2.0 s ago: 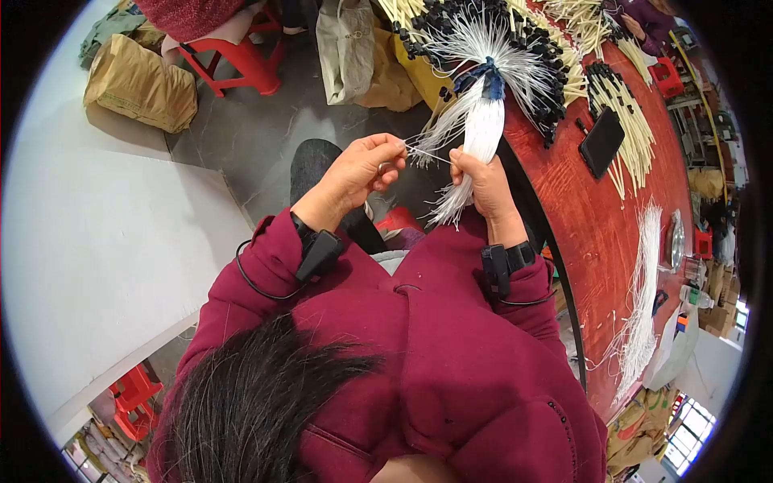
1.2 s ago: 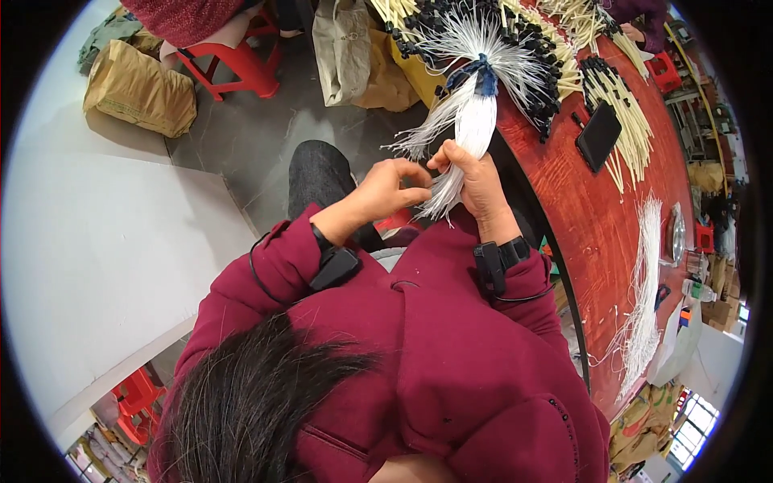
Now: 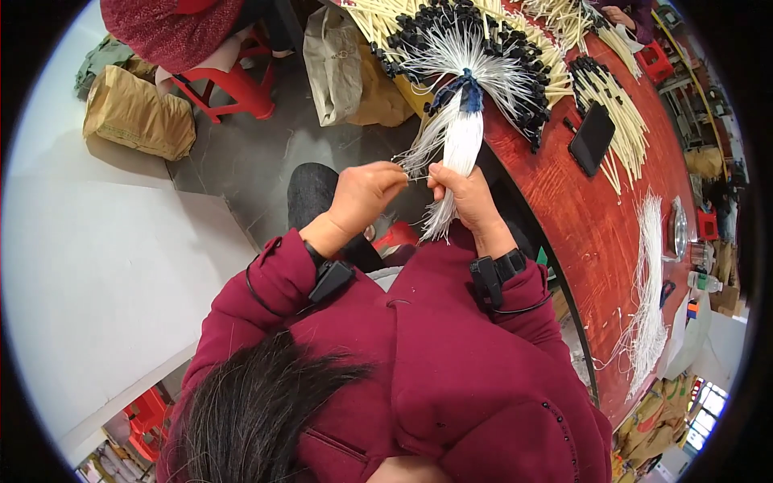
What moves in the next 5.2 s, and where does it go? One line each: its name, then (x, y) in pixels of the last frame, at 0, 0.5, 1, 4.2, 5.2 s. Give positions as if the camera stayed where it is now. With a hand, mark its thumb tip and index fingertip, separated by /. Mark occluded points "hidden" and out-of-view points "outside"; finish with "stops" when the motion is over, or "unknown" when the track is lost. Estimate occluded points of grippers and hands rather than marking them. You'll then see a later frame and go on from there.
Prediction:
left hand: (405, 181)/(405, 174) (409, 191)/(406, 186) (417, 199)/(413, 196) (413, 192)/(411, 188) (405, 173)/(401, 175)

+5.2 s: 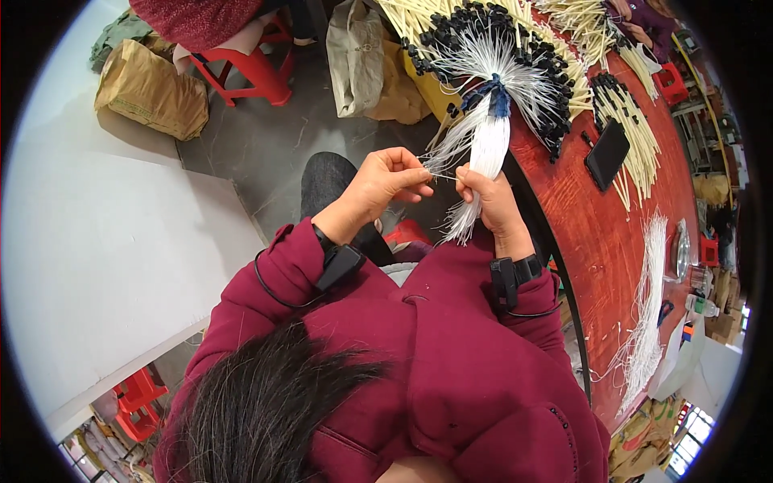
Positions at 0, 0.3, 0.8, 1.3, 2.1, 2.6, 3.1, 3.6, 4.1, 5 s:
left hand: (426, 169)/(422, 172) (416, 165)/(412, 167) (420, 170)/(419, 177) (408, 162)/(409, 173) (369, 159)/(367, 162) (449, 210)/(447, 207) (444, 201)/(441, 205) (436, 205)/(435, 200) (433, 194)/(433, 200) (437, 176)/(442, 170)

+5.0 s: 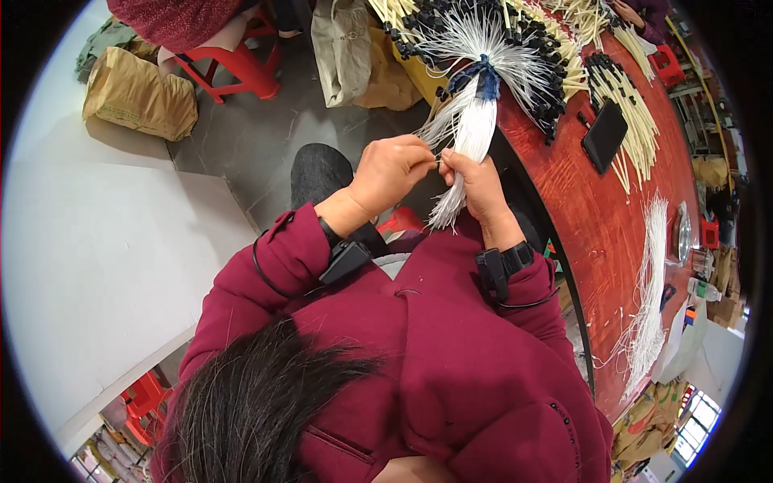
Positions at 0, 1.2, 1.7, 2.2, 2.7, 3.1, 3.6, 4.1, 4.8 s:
left hand: (428, 162)/(433, 156) (433, 158)/(426, 158) (424, 147)/(425, 158) (413, 149)/(418, 162) (418, 166)/(418, 177) (408, 157)/(409, 169) (413, 167)/(405, 176) (425, 194)/(419, 197) (407, 178)/(408, 186)

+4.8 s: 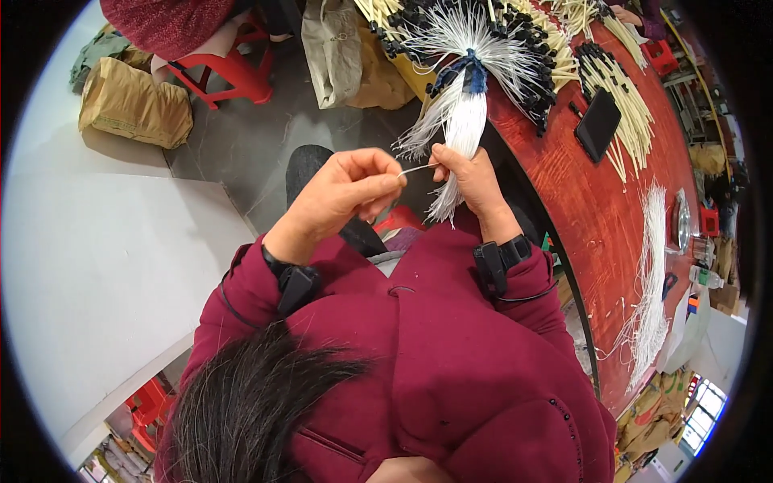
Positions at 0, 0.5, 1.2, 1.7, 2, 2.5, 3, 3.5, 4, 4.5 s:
left hand: (398, 174)/(399, 183) (389, 121)/(390, 123) (401, 164)/(399, 168) (392, 160)/(391, 165) (384, 152)/(381, 155) (380, 140)/(381, 155) (365, 142)/(375, 156) (372, 160)/(371, 171) (342, 145)/(341, 152) (430, 189)/(427, 192)
right hand: (437, 148)/(434, 157) (439, 149)/(437, 156) (439, 152)/(438, 159) (441, 150)/(439, 161) (441, 151)/(441, 162) (443, 152)/(443, 162) (445, 154)/(446, 162) (446, 154)/(448, 161) (445, 146)/(441, 155) (452, 142)/(435, 153)

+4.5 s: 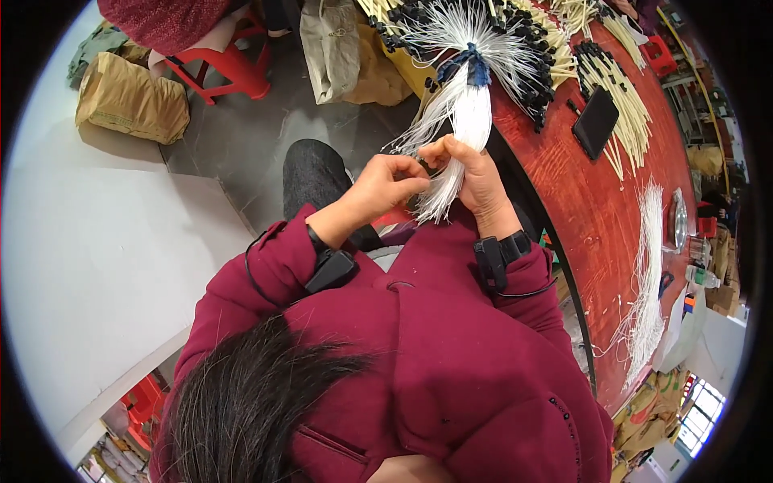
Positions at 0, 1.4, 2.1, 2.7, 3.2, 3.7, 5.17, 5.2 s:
left hand: (428, 184)/(425, 187) (408, 166)/(407, 160) (411, 155)/(409, 162) (391, 145)/(392, 149) (396, 147)/(397, 158) (381, 144)/(382, 153) (391, 165)/(391, 171) (402, 171)/(401, 175)
right hand: (451, 137)/(434, 148) (436, 144)/(436, 150) stops

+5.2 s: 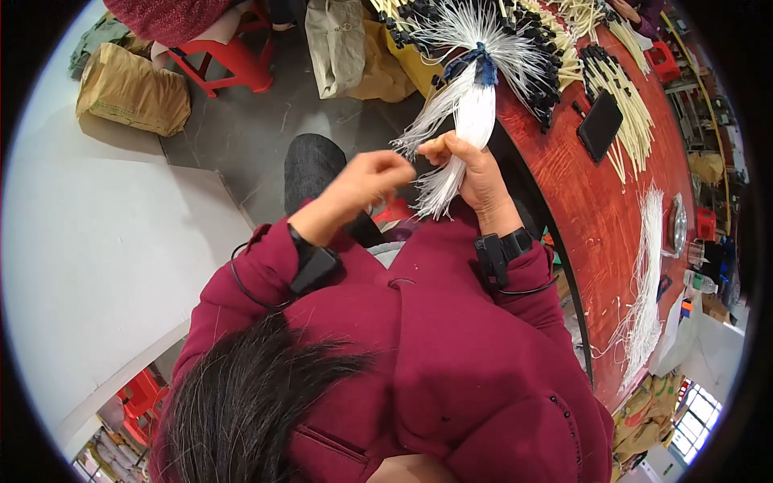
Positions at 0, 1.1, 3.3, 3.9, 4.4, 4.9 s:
left hand: (404, 167)/(403, 171) (423, 125)/(430, 127) (413, 144)/(414, 153) (405, 142)/(407, 151) (411, 148)/(408, 157) (400, 155)/(399, 164)

